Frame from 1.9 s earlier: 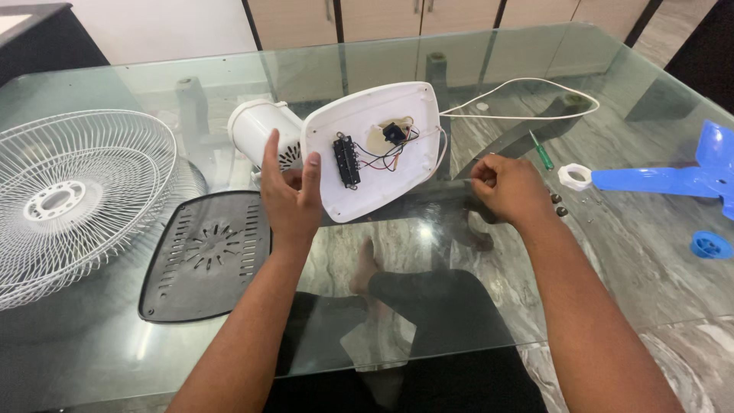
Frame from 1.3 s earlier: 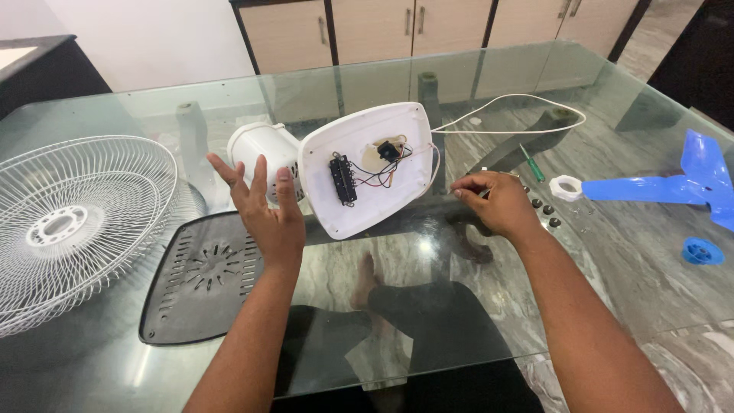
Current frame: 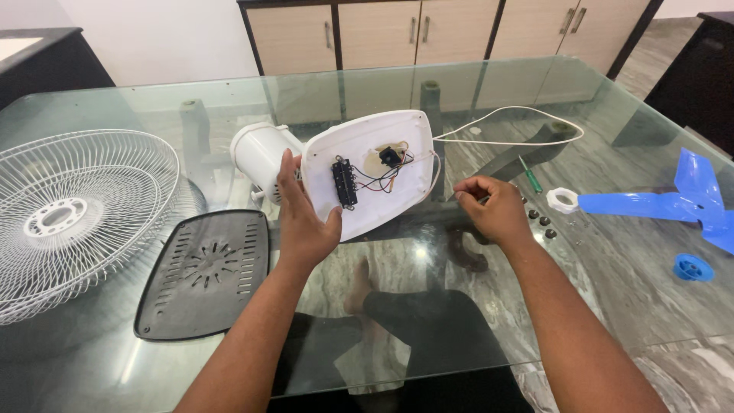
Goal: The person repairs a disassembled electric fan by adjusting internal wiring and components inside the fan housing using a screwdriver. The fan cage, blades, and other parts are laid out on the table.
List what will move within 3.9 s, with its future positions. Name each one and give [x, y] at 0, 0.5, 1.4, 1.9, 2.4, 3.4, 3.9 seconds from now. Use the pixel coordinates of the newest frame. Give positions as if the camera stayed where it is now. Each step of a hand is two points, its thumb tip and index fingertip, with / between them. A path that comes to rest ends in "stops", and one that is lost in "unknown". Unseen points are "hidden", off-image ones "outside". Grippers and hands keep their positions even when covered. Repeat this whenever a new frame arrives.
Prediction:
small metal screw: [452, 196] [458, 192] [360, 181] [351, 208] stops
left hand: [336, 210]/[285, 152] [345, 213]/[285, 156] [345, 211]/[285, 153] [345, 211]/[289, 156] [343, 216]/[320, 179] [344, 214]/[323, 182] [343, 213]/[324, 184]
right hand: [459, 196]/[458, 189] [464, 190]/[464, 183] [369, 188]/[368, 181] [359, 210]/[357, 207] [355, 216]/[355, 213] [355, 211]/[359, 210] [356, 213]/[358, 206]

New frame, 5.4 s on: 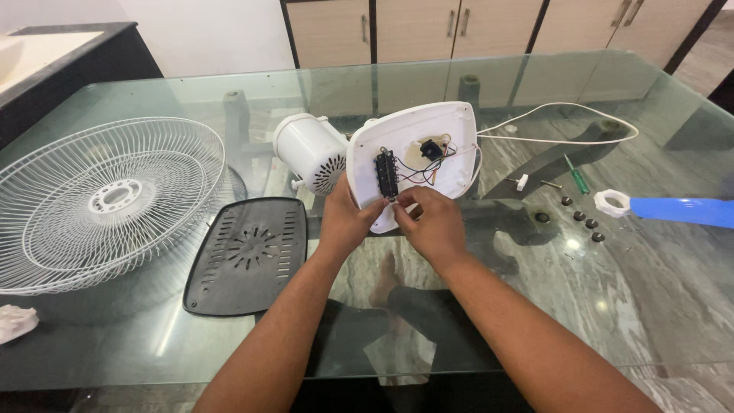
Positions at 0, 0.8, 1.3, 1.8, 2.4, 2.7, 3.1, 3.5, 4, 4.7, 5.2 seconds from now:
right hand: [395, 206]/[400, 199] [391, 201]/[399, 200] [394, 207]/[399, 203] [394, 205]/[400, 204] [393, 209]/[397, 202] [393, 207]/[397, 204] [393, 202]/[398, 197] [396, 153]/[399, 142] [387, 155]/[391, 151] stops

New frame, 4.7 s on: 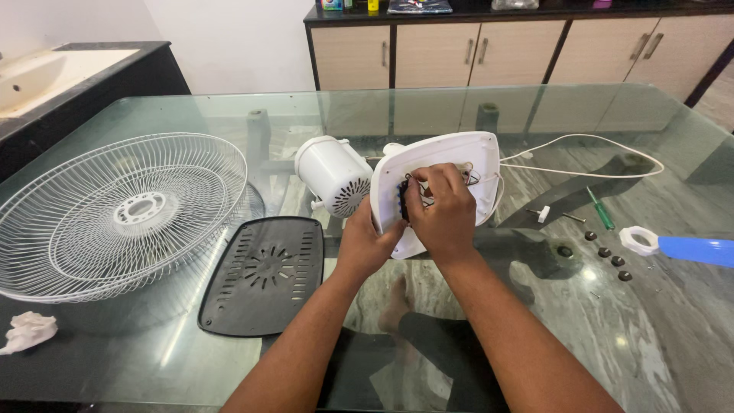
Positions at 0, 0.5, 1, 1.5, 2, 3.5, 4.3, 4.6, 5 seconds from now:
right hand: [411, 182]/[416, 178] [409, 181]/[415, 183] [454, 174]/[460, 171] [420, 233]/[425, 225] [420, 228]/[427, 228] [415, 227]/[433, 194] [411, 226]/[427, 194] [415, 236]/[434, 220] [417, 234]/[423, 228]

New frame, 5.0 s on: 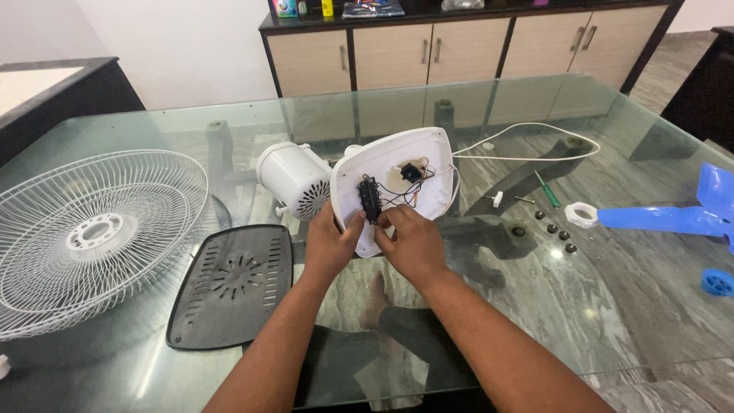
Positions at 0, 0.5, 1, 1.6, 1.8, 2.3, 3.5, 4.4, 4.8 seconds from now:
green-handled screwdriver: [548, 192] [548, 192] [548, 192] [548, 192] [548, 192] [548, 192] [456, 160] [403, 207] [398, 209]
left hand: [360, 215]/[353, 206] [363, 215]/[352, 203] [363, 218]/[352, 206] [366, 209]/[354, 203] [366, 207]/[350, 199] [359, 200]/[330, 185] [350, 204]/[317, 175] [368, 202]/[341, 170] [369, 205]/[352, 182]
right hand: [377, 230]/[382, 223] [377, 227]/[382, 223] [379, 225]/[385, 218] [368, 252]/[365, 224] [348, 396]/[337, 368] outside [447, 164]/[463, 161] [394, 205]/[400, 196] [389, 208]/[394, 194]

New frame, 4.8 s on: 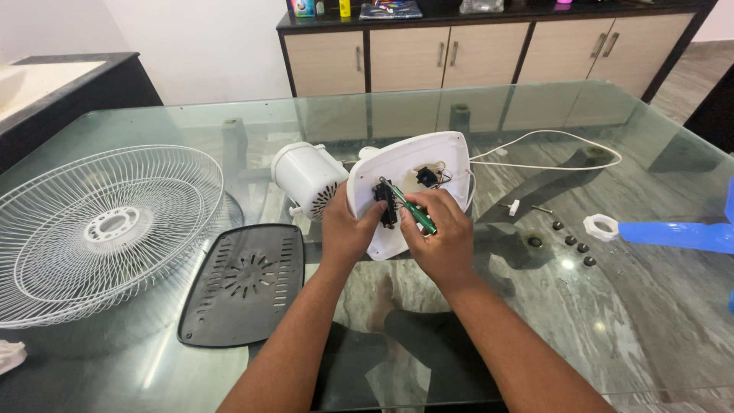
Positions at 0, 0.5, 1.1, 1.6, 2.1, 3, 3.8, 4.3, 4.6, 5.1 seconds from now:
right hand: [404, 210]/[411, 196] [405, 211]/[410, 198] [404, 205]/[417, 200] [403, 202]/[412, 196] [410, 203]/[417, 196] [407, 207]/[415, 197] [407, 206]/[416, 197] [415, 206]/[423, 191] [411, 209]/[419, 200] [432, 200]/[426, 199]

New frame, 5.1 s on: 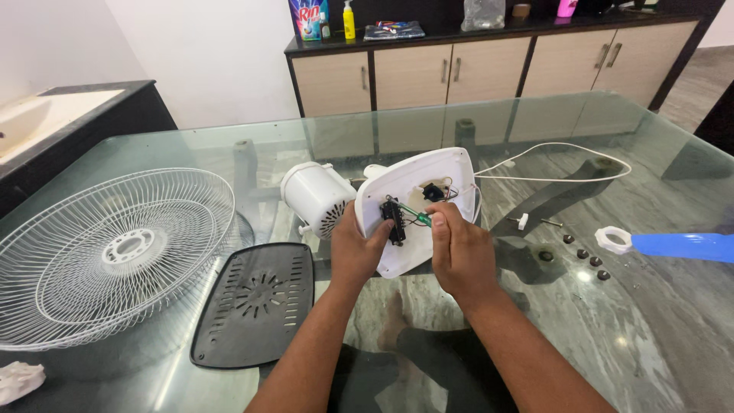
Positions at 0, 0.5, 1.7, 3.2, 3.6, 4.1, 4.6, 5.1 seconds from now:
green-handled screwdriver: [420, 217] [417, 204] [419, 216] [419, 217] [405, 207] [406, 204] hidden hidden
left hand: [391, 224]/[373, 205] [387, 213]/[369, 196] [384, 219]/[367, 198] [385, 224]/[370, 187] [382, 228]/[374, 188] [382, 231]/[371, 187] [375, 228]/[363, 182] [374, 229]/[367, 187]
right hand: [436, 215]/[430, 214] [416, 212]/[427, 206] [409, 218]/[418, 206] [409, 218]/[413, 206] [408, 218]/[411, 206] [409, 209]/[418, 208] [411, 215]/[413, 210] [402, 197]/[406, 209]

